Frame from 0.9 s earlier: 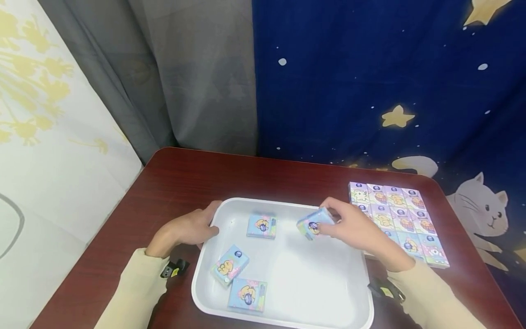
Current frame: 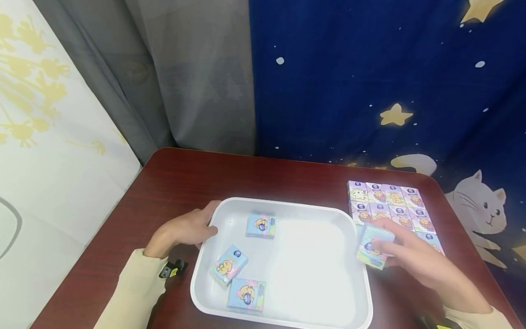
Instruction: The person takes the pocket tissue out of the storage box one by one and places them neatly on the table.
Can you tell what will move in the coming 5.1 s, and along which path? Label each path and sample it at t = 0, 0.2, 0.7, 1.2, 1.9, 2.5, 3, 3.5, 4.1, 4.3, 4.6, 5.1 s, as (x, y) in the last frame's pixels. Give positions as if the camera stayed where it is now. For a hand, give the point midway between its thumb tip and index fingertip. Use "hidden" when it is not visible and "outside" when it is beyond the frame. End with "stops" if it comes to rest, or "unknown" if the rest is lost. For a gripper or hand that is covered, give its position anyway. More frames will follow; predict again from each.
light blue pocket tissue pack: (376, 246) (382, 250) (383, 275) (380, 279) (377, 274) stops
right hand: (366, 235) (374, 241) (376, 265) (373, 271) (375, 268) (375, 266) (376, 262) (365, 236) (311, 234) (296, 242) (277, 259) (245, 285)

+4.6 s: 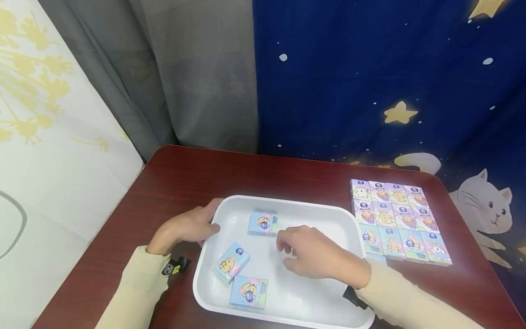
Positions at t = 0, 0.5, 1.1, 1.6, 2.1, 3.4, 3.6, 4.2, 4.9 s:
light blue pocket tissue pack: (249, 292) (249, 292) (251, 293) (264, 288) (282, 281) (342, 252) (362, 257) (402, 267) (404, 277)
right hand: (279, 258) (247, 283) (242, 294) (255, 289) (273, 279) (330, 246) (350, 246) (394, 259) (401, 271)

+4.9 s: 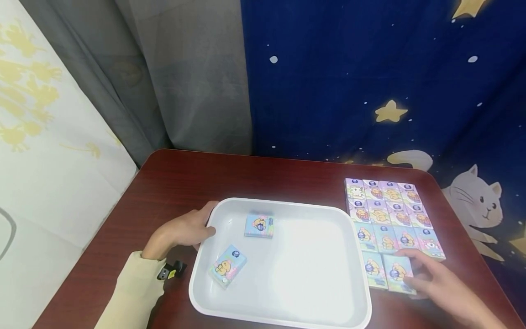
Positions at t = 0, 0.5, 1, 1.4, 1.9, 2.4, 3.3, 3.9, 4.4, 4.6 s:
light blue pocket tissue pack: (259, 226) (259, 226) (259, 226) (259, 226) (259, 226) (259, 226) (261, 226) (271, 231) (283, 237) (288, 235)
right hand: (397, 268) (399, 268) (395, 261) (371, 241) (316, 228) (279, 223) (260, 227) (265, 231) (279, 231) (284, 228)

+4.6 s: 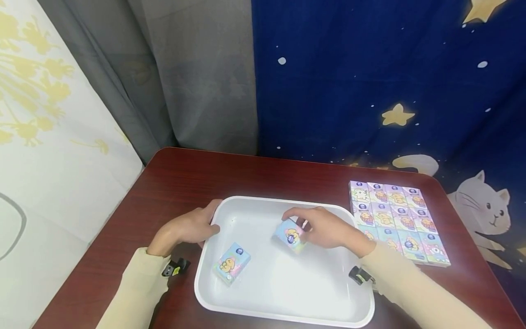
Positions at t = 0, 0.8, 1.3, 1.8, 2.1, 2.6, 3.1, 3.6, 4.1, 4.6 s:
light blue pocket tissue pack: (292, 236) (324, 230) (349, 236) (390, 249) (412, 260) (433, 279) (428, 281) (424, 278) stops
right hand: (288, 228) (319, 221) (346, 225) (385, 238) (407, 249) (433, 272) (429, 278) (429, 279) (428, 266) (387, 237)

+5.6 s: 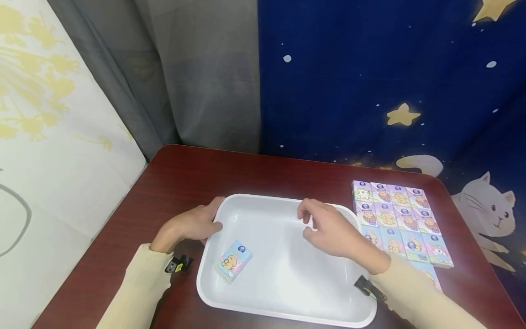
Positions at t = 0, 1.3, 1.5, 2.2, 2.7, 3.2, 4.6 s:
light blue and pink pocket tissue pack: (234, 260) (234, 261) (232, 263) (231, 268) (259, 253) (285, 246) (387, 254)
right hand: (298, 224) (230, 262) (227, 262) (233, 262) (253, 246) (280, 239) (385, 241)

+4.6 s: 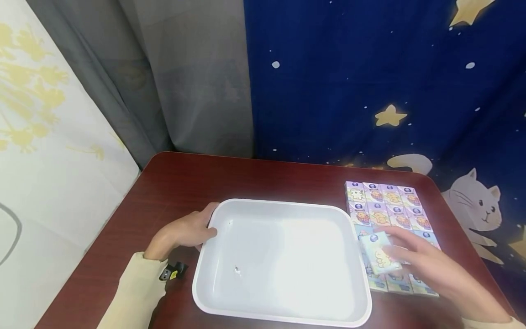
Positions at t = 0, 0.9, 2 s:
light blue and pink pocket tissue pack: (381, 252) (447, 278) (446, 280)
right hand: (378, 239) (439, 268) (448, 277)

